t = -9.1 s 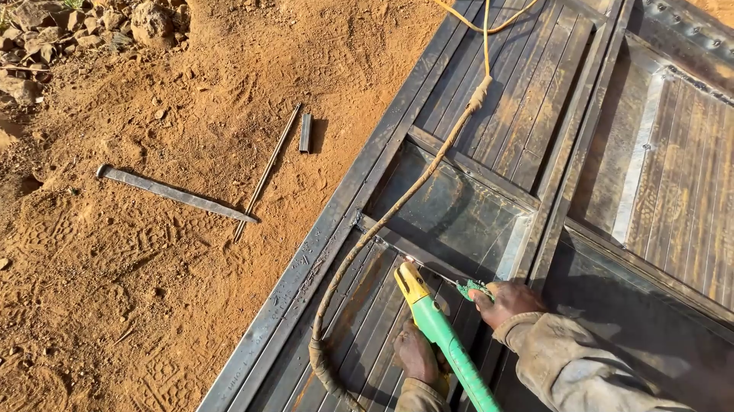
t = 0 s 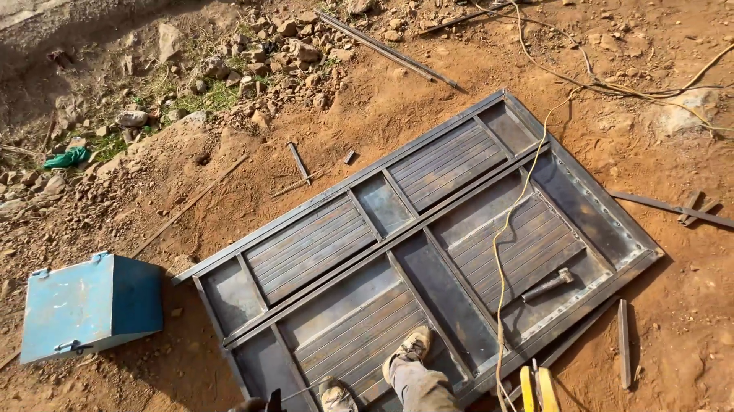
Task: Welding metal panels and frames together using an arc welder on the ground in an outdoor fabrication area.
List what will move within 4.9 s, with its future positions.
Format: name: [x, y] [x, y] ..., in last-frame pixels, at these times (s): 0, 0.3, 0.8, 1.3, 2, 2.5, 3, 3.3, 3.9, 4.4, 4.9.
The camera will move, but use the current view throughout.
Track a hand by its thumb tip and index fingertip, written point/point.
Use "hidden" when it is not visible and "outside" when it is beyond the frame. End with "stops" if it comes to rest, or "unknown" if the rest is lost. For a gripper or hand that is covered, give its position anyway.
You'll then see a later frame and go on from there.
green and yellow electrode holder: [539, 395] [473, 390] [478, 376] [473, 386] [487, 338] [457, 322] [339, 354] [300, 364] [323, 276] [323, 271] [324, 261]
rod with green cloth-wrapped grip: hidden hidden hidden hidden hidden hidden [369, 333] [355, 341] [352, 208] [384, 260] [379, 253]
long welding electrode: [298, 393] [266, 368] outside [328, 346] [390, 264] [360, 253] [312, 243] [292, 265] [318, 235] [316, 233] [314, 225]
yellow welding cable: [499, 235] [444, 234] [441, 226] [440, 240] [465, 204] [458, 188] [428, 219] [407, 226] [400, 208] [416, 207] [411, 201]
left hand: [283, 401]/[281, 400] [219, 376]/[233, 375] [348, 351]/[359, 357] [387, 343]/[385, 343] [436, 279]/[436, 282] [394, 274]/[392, 263] [341, 360]/[318, 352] [322, 355]/[302, 363] [335, 272]/[326, 278] [332, 271]/[323, 274] [332, 263]/[323, 267]
right hand: [499, 357]/[470, 386] [473, 376]/[450, 409] [496, 376]/[493, 399] [497, 382]/outside [487, 342]/[479, 377] [460, 324]/[453, 363] [381, 354]/[378, 360] [364, 348]/[364, 347] [354, 210]/[353, 217] [386, 259]/[383, 266] [383, 256]/[379, 264]

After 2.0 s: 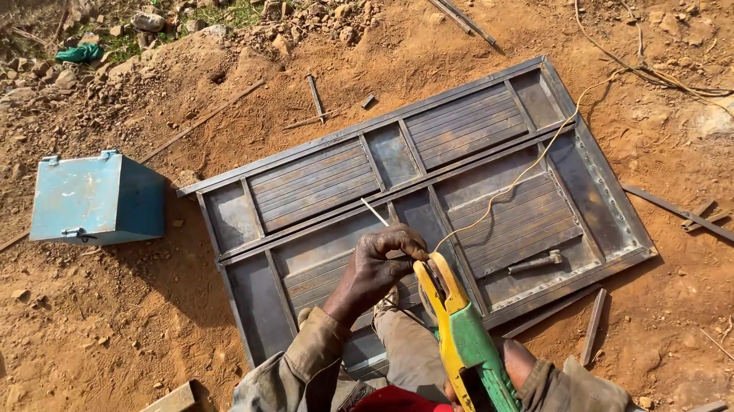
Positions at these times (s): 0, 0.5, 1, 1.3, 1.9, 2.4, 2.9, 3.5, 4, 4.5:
green and yellow electrode holder: [464, 338] [442, 311] [319, 296] [281, 290] [339, 222] [341, 218] [345, 209] [344, 218] [350, 212] [347, 211]
rod with green cloth-wrapped grip: hidden hidden [357, 288] [342, 291] [387, 166] [403, 228] [401, 220] [374, 211] [369, 209] [366, 208]
long welding electrode: [392, 229] [368, 209] [328, 183] [304, 199] [346, 182] [346, 179] stops
yellow welding cable: [498, 197] [498, 178] [455, 201] [432, 201] [434, 182] [453, 187] [450, 180] [438, 185] [429, 180] [424, 180]
left hand: [429, 260]/[427, 263] [390, 240]/[392, 228] [309, 301]/[296, 287] [303, 290]/[284, 291] [350, 223]/[340, 225] [349, 221]/[340, 221] [352, 214]/[342, 214] [352, 219]/[343, 219] [358, 213]/[349, 215] [355, 213]/[348, 215]
right hand: [463, 341]/[442, 370] [444, 314]/[422, 347] [361, 311]/[357, 315] [348, 300]/[349, 299] [388, 169]/[386, 176] [405, 228]/[399, 234] [403, 224]/[396, 230] [375, 212]/[372, 218] [370, 209]/[367, 217] [368, 210]/[365, 216]

